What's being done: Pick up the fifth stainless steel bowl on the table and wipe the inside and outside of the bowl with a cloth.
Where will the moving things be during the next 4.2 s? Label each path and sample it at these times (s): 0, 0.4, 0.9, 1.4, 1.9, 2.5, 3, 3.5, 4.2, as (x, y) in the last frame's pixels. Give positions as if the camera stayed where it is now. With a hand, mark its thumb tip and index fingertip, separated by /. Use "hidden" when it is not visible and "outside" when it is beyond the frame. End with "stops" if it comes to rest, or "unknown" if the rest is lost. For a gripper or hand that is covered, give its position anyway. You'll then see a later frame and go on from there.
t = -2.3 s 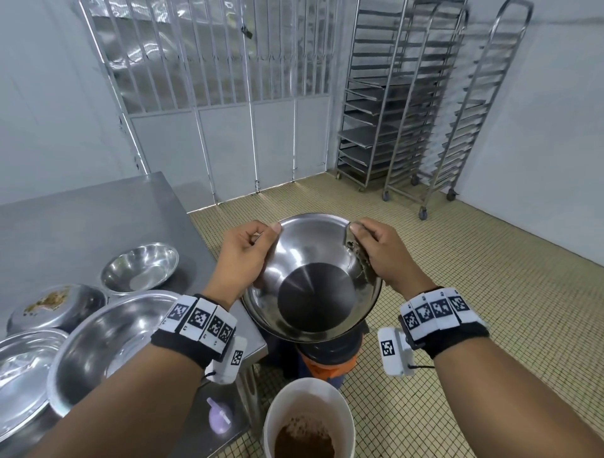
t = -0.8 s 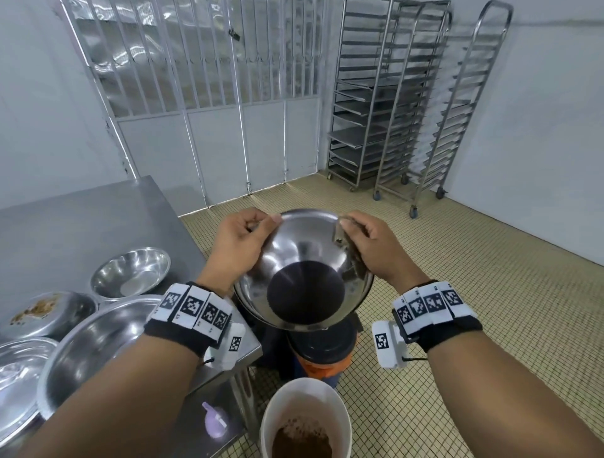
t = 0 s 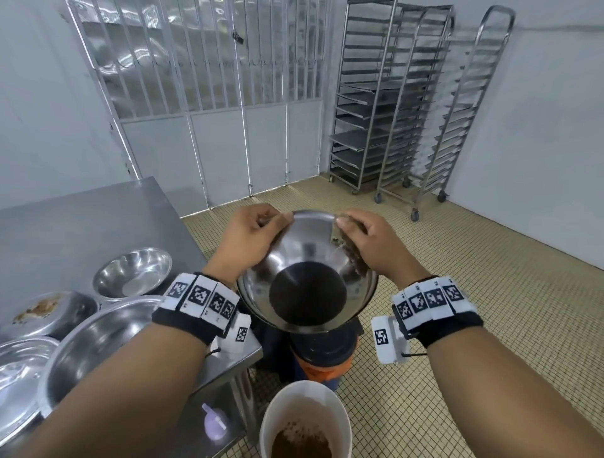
wide stainless steel bowl with round sticker: (308, 272) (310, 266) (313, 262) (315, 270) (314, 274) (317, 263) (318, 273) (317, 252) (317, 267)
grey-brown cloth: (343, 242) (355, 239) (362, 242) (353, 242) (341, 240) (361, 242) (343, 239) (370, 237) (352, 236)
left hand: (288, 211)/(284, 226) (276, 208)/(272, 224) (268, 214)/(266, 232) (293, 213)/(291, 229) (304, 218)/(299, 230) (288, 208)/(286, 224) (309, 219)/(303, 232) (273, 199)/(271, 219) (292, 207)/(290, 223)
right hand: (339, 217)/(333, 229) (347, 213)/(338, 222) (359, 214)/(353, 228) (347, 215)/(343, 228) (332, 219)/(328, 229) (353, 210)/(347, 223) (333, 221)/(331, 230) (364, 204)/(354, 215) (346, 211)/(339, 217)

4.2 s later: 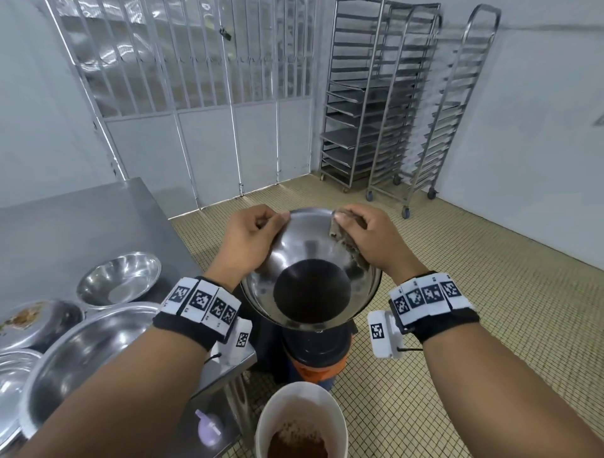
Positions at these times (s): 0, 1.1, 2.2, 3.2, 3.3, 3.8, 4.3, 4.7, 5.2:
wide stainless steel bowl with round sticker: (311, 270) (313, 266) (315, 273) (314, 250) (321, 252) (296, 252) (149, 291) (18, 333) outside
grey-brown cloth: (345, 238) (364, 247) (348, 239) (374, 246) (377, 237) (332, 238) (173, 286) (89, 292) outside
left hand: (284, 210)/(282, 226) (275, 209)/(272, 228) (295, 214)/(289, 228) (265, 199)/(264, 224) (275, 206)/(269, 229) (245, 205)/(240, 217) (91, 292)/(107, 284) outside outside
right hand: (339, 213)/(332, 219) (361, 215)/(354, 229) (344, 218)/(340, 229) (377, 214)/(365, 233) (376, 207)/(368, 227) (331, 212)/(327, 228) (166, 255)/(168, 276) (70, 267)/(87, 275) outside

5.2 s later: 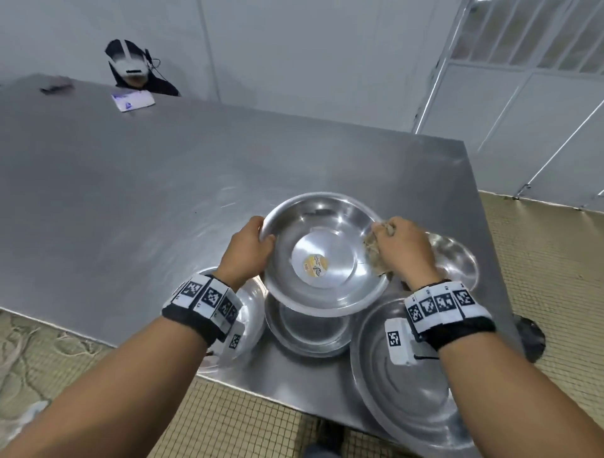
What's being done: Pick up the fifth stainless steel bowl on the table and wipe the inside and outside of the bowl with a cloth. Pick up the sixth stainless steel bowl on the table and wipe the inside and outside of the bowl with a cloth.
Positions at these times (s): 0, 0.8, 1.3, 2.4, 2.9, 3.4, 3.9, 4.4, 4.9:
wide stainless steel bowl with round sticker: (326, 253) (264, 225) (258, 226) (254, 220) (254, 220) (254, 220) (254, 220) (254, 220) hidden
small stainless steel bowl with barcode label: (350, 248) (350, 248) (350, 248) (348, 247) (346, 231) (356, 217) (407, 285) outside outside
grey-brown cloth: (377, 252) (300, 224) (294, 220) (375, 269) (371, 254) (389, 246) (480, 307) outside outside
left hand: (269, 231)/(270, 228) (229, 211)/(228, 204) (228, 201)/(225, 191) (335, 229)/(326, 235) (341, 206)/(332, 216) (342, 192)/(338, 200) (394, 253)/(385, 257) outside/(501, 443) outside
right hand: (380, 223)/(381, 239) (303, 212)/(307, 212) (300, 206)/(299, 212) (374, 250)/(374, 259) (373, 231)/(369, 240) (394, 213)/(390, 213) (486, 307)/(474, 296) outside outside

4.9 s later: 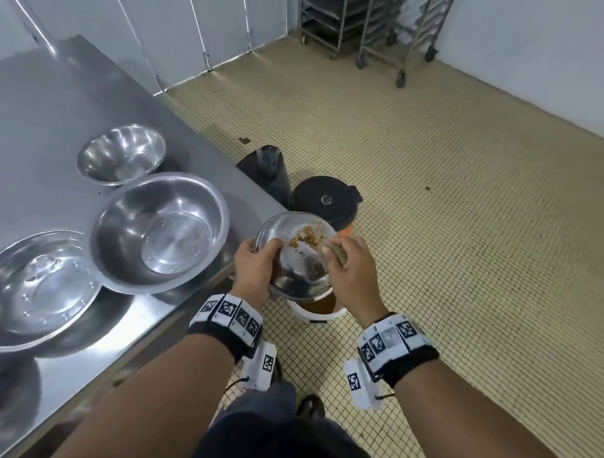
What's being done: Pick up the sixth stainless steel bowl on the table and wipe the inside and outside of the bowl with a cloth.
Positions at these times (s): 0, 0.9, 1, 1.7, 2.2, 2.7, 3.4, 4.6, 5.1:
small stainless steel bowl with barcode label: (297, 256) (308, 259) (312, 258) (312, 247) (317, 252) (320, 251) (318, 246) (326, 246) (326, 246)
grey-brown cloth: (334, 253) (323, 265) (330, 263) (324, 250) (332, 248) (333, 237) (349, 250) (352, 235) (350, 233)
left hand: (283, 235)/(265, 239) (304, 250)/(289, 252) (309, 247)/(294, 249) (307, 239)/(291, 237) (309, 243)/(297, 238) (315, 244)/(301, 238) (307, 237)/(294, 233) (316, 238)/(304, 230) (313, 238)/(304, 231)
right hand: (325, 248)/(326, 246) (325, 264)/(319, 259) (331, 259)/(326, 255) (326, 254)/(323, 246) (334, 245)/(330, 242) (333, 233)/(329, 231) (349, 246)/(348, 246) (354, 230)/(350, 231) (352, 227)/(346, 230)

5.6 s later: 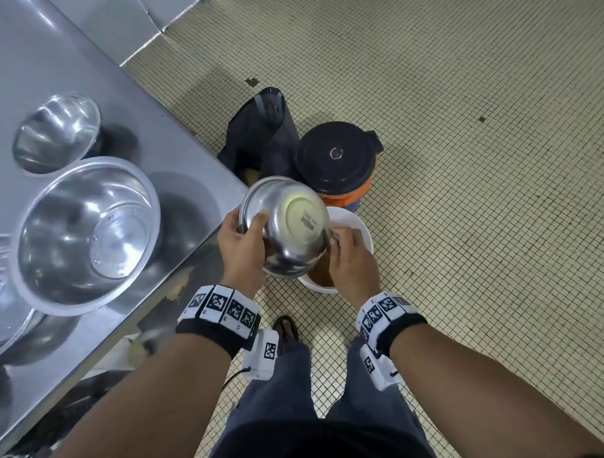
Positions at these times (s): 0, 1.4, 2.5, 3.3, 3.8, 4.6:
small stainless steel bowl with barcode label: (285, 227) (287, 208) (266, 142) (263, 133) (263, 143) (272, 153)
grey-brown cloth: (332, 238) (307, 170) (320, 75) (322, 90) (320, 98) (302, 84)
left hand: (264, 211)/(255, 205) (254, 176)/(258, 176) (214, 68)/(222, 90) (209, 54)/(216, 75) (219, 65)/(224, 80) (215, 63)/(225, 86)
right hand: (330, 238)/(332, 233) (316, 152)/(302, 148) (281, 43)/(302, 31) (286, 32)/(286, 34) (283, 1)/(310, 16) (280, 12)/(297, 31)

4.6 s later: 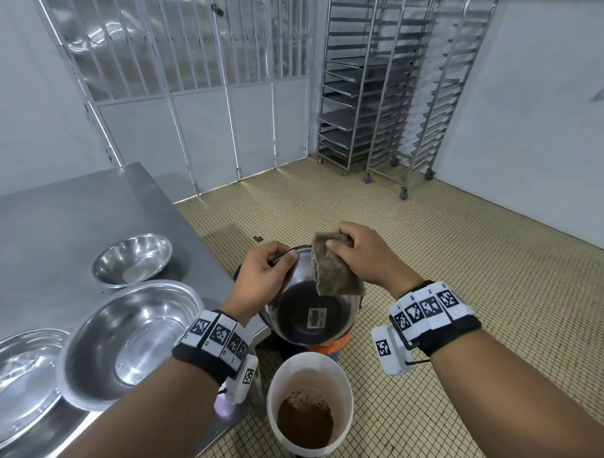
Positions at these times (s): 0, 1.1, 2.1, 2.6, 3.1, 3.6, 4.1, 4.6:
small stainless steel bowl with barcode label: (311, 297) (317, 293) (326, 282) (319, 266) (329, 272) (322, 276) (317, 260) (316, 265)
grey-brown cloth: (333, 267) (354, 281) (355, 263) (364, 264) (363, 255) (346, 255) (364, 258) (359, 256)
left hand: (293, 251)/(294, 261) (291, 242)/(294, 254) (310, 227)/(309, 241) (287, 217)/(292, 231) (301, 229)/(302, 244) (310, 227)/(308, 241) (283, 212)/(286, 229) (294, 214)/(296, 228)
right hand: (328, 240)/(334, 247) (352, 248)/(342, 258) (352, 233)/(344, 241) (365, 231)/(357, 244) (358, 226)/(350, 235) (342, 226)/(333, 231) (364, 225)/(352, 233) (359, 228)/(351, 241)

